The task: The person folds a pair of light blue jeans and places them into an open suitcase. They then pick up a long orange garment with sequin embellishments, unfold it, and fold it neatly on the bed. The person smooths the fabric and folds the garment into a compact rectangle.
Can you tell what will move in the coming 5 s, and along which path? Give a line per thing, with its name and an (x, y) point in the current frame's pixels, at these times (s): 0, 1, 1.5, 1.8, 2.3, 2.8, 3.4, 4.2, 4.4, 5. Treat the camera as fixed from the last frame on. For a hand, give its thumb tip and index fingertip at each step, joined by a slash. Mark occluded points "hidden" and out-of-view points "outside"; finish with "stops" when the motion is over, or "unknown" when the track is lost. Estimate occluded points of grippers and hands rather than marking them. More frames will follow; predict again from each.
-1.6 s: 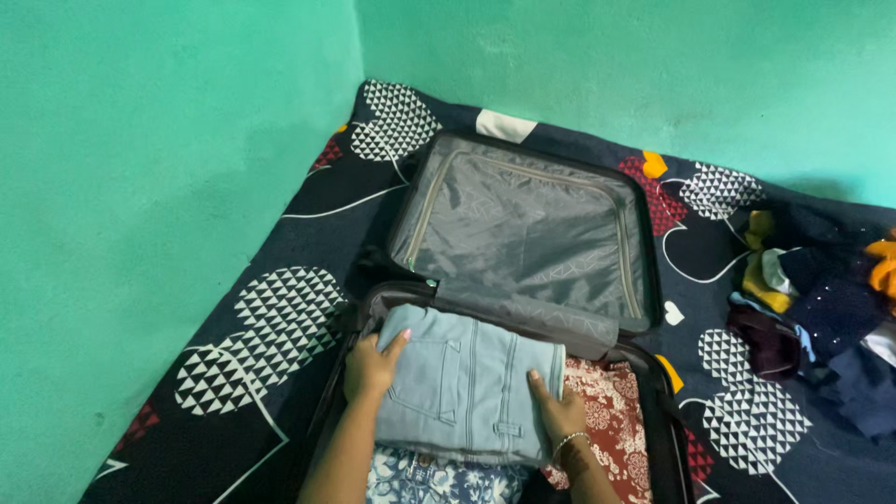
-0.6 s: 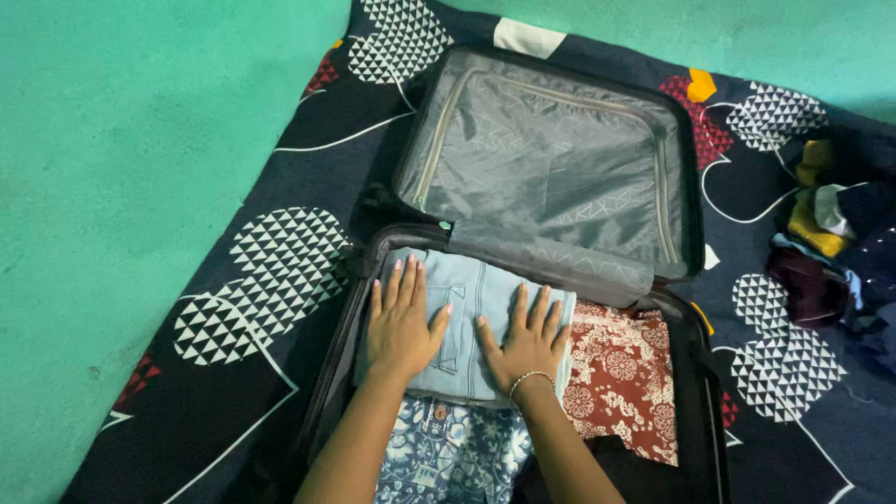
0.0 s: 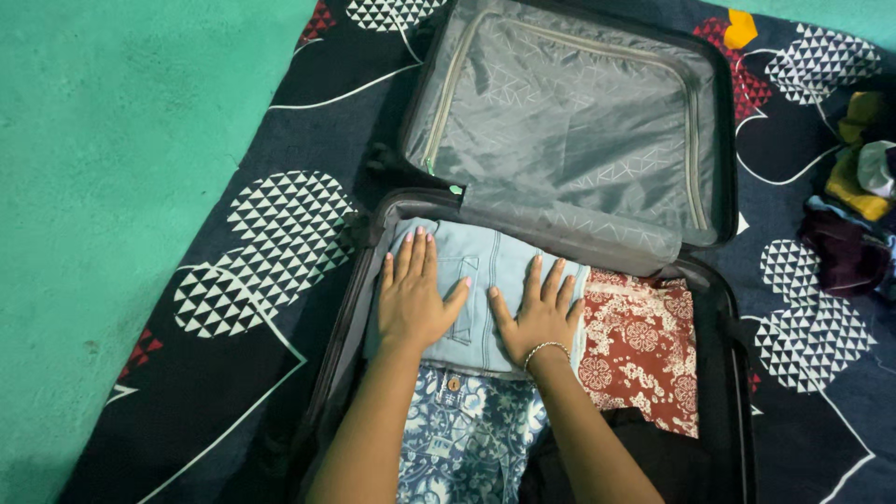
left hand: (467, 282)/(425, 234) (506, 290)/(459, 228) (670, 352)/(591, 247) (837, 444)/(721, 293) outside outside outside unknown
right hand: (491, 294)/(543, 256) (584, 302)/(635, 258) (808, 381)/(885, 318) outside outside outside outside unknown

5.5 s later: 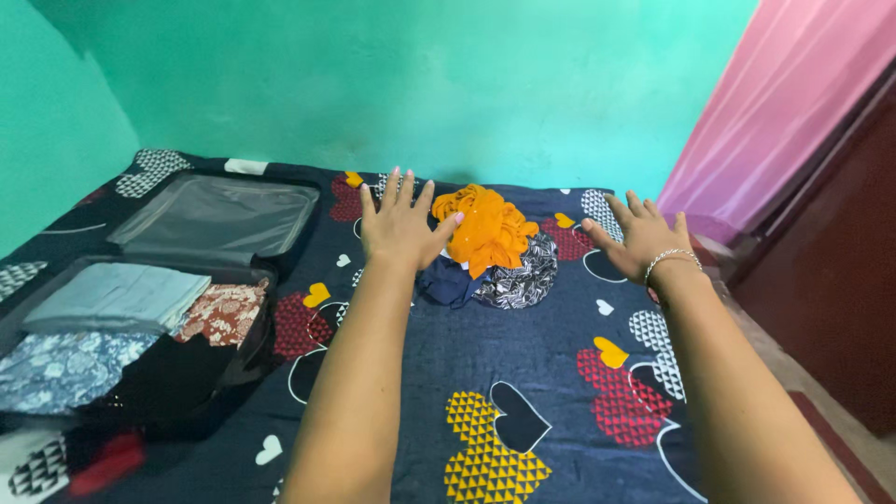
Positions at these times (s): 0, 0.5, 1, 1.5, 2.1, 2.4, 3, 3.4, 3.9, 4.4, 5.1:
orange sequined trousers: (473, 211) (473, 211) (473, 211) (473, 211) (473, 211) (469, 195) (455, 227) (452, 249) (451, 212) (458, 235) (438, 359)
pile of mixed clothes: (483, 249) (483, 249) (483, 249) (483, 249) (480, 240) (477, 240) (470, 261) (464, 269) (467, 258) stops
left hand: (458, 216)/(427, 178) (458, 208)/(426, 175) (426, 239)/(402, 219) (426, 232)/(406, 222) (417, 194)/(398, 209) (428, 206)/(405, 216) (418, 253)/(412, 255) (418, 267)/(413, 275) (450, 223)/(428, 210) (455, 234)/(426, 223) (439, 384)/(422, 368)
right hand: (584, 227)/(612, 195) (580, 221)/(598, 191) (547, 239)/(564, 220) (533, 239)/(551, 226) (540, 205)/(535, 225) (522, 223)/(522, 224) (513, 249)/(506, 259) (516, 272)/(513, 279) (486, 222)/(503, 211) (481, 261)/(475, 254) (463, 419)/(464, 406)

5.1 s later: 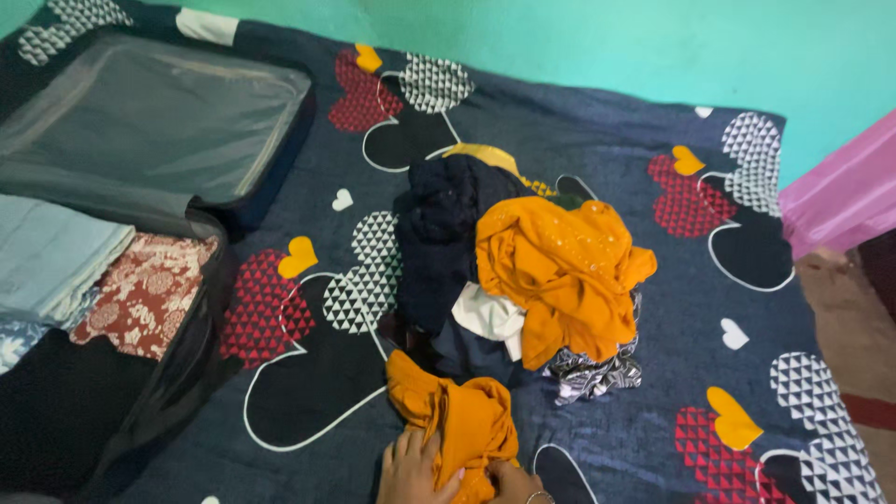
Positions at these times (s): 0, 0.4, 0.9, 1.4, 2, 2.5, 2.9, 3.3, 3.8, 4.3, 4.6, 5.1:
orange sequined trousers: (459, 420) (460, 440) (463, 445) (460, 442) (470, 450) (458, 460) (460, 459) (479, 478) (480, 501) (474, 448) stops
pile of mixed clothes: (521, 277) (521, 277) (521, 277) (521, 277) (521, 277) (521, 277) (521, 277) (521, 277) (521, 277) (523, 260) (532, 242) (531, 231)
left hand: (457, 475)/(435, 431) (457, 493)/(434, 449) (460, 503)/(435, 463) outside/(434, 478) outside/(463, 499) (455, 483)/(438, 435) (429, 450)/(422, 425) (423, 475)/(426, 426) (393, 497)/(422, 476) (476, 364)/(428, 290) (484, 324)/(438, 260) (479, 307)/(442, 250)
right hand: (482, 502)/(486, 472) outside/(492, 488) outside/(497, 501) outside/(496, 501) outside/(475, 476) (493, 462)/(517, 450) (487, 473)/(505, 425) (523, 473)/(519, 450) (506, 445)/(515, 471) (502, 382)/(588, 348) (509, 337)/(590, 316) (508, 318)/(575, 291)

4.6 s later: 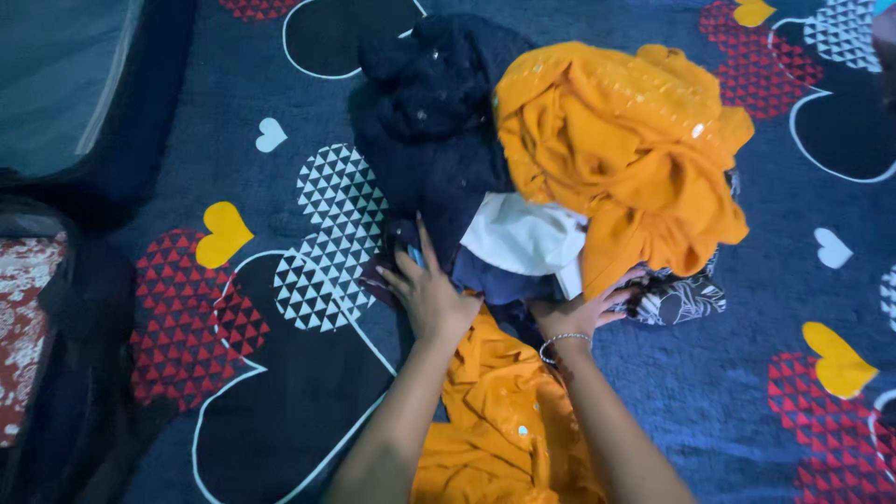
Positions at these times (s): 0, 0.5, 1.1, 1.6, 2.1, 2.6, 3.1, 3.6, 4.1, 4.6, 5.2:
orange sequined trousers: (497, 427) (497, 427) (482, 482) outside outside (475, 502) (471, 490) (487, 442) (501, 443) (502, 443) (501, 452)
pile of mixed clothes: (543, 171) (546, 154) (524, 189) stops
left hand: (488, 289)/(413, 216) (477, 268)/(416, 200) (451, 408)/(458, 381) outside (344, 484)/(364, 470) outside outside/(373, 476) (316, 494)/(305, 460) outside outside outside
right hand: (519, 295)/(620, 255) (514, 271)/(598, 225) (475, 440)/(518, 366) outside outside/(548, 475) (648, 471)/(651, 457) (632, 450)/(616, 431) (625, 445)/(698, 426) outside/(471, 462) outside/(484, 490) outside

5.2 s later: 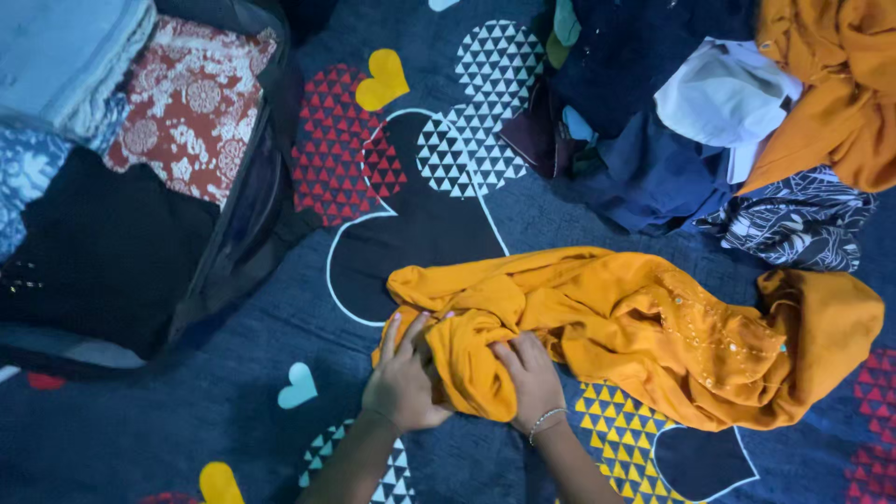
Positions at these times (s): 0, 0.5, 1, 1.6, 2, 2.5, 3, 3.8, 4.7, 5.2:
orange sequined trousers: (609, 325) (575, 319) (580, 311) (520, 257) (518, 255) (506, 273) (490, 202) (497, 232) (478, 245) (487, 251)
left hand: (459, 400)/(461, 334) (413, 366)/(403, 294) (406, 353)/(390, 277) (387, 117)/(420, 96) (362, 138)/(343, 127) (352, 147)/(337, 128) (337, 57)/(317, 42) (308, 284)/(293, 248) (300, 296)/(299, 269) (301, 307)/(303, 279)
right hand: (487, 385)/(499, 343) (487, 348)/(521, 304) (487, 306)/(505, 274) (373, 321)/(374, 281) (451, 221)/(453, 221) (495, 202)/(506, 194) (636, 155)/(659, 144) (480, 314)/(513, 284) (449, 359)/(475, 317) (446, 396)/(438, 374)

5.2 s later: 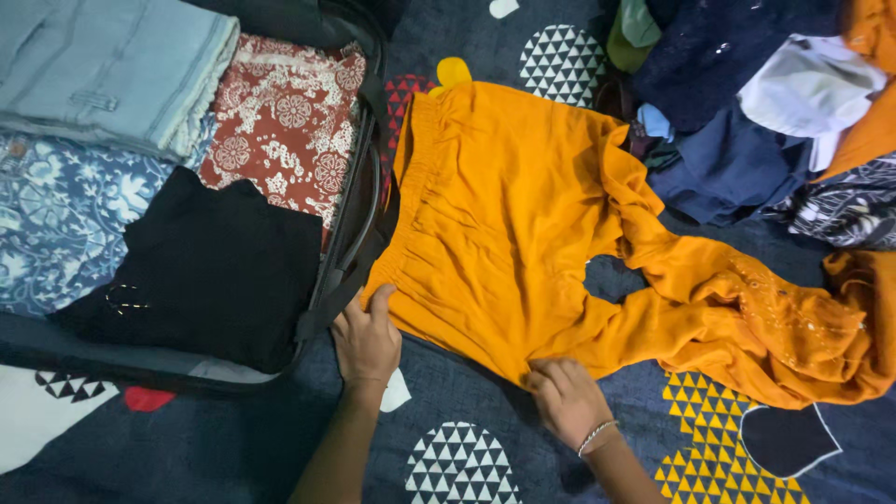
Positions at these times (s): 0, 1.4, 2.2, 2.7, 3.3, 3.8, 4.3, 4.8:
orange sequined trousers: (574, 252) (585, 291) (577, 298) (650, 322) (708, 365) (747, 412) (826, 484) outside
left hand: (386, 316)/(388, 288) (547, 388)/(534, 322) (648, 412)/(660, 393) outside outside outside outside outside
right hand: (539, 395)/(532, 374) (668, 438)/(678, 434) (777, 447)/(777, 436) outside outside outside outside outside

